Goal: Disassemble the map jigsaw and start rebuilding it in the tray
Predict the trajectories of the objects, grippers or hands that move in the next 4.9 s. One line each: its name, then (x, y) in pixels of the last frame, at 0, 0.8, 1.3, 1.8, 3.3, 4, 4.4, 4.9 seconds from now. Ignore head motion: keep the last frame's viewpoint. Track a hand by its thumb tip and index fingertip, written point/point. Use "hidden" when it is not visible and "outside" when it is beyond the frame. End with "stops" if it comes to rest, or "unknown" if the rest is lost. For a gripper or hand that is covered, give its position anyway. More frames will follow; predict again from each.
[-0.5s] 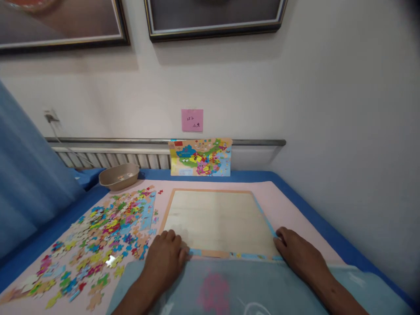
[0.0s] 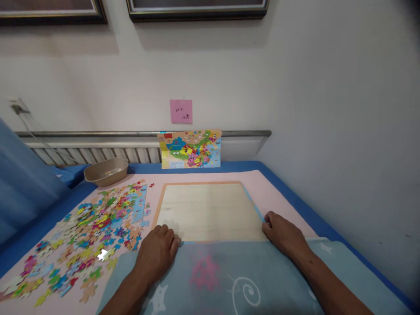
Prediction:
left hand: (175, 235)/(173, 243) (173, 234)/(172, 242) (173, 230)/(173, 237) (162, 230)/(158, 234) (164, 223)/(161, 229) (164, 225)/(164, 227) (160, 184)/(163, 202) (162, 188)/(164, 207)
right hand: (267, 222)/(266, 225) (265, 217)/(263, 222) (260, 211)/(259, 214) (265, 206)/(261, 211) (259, 211)/(262, 219) unknown

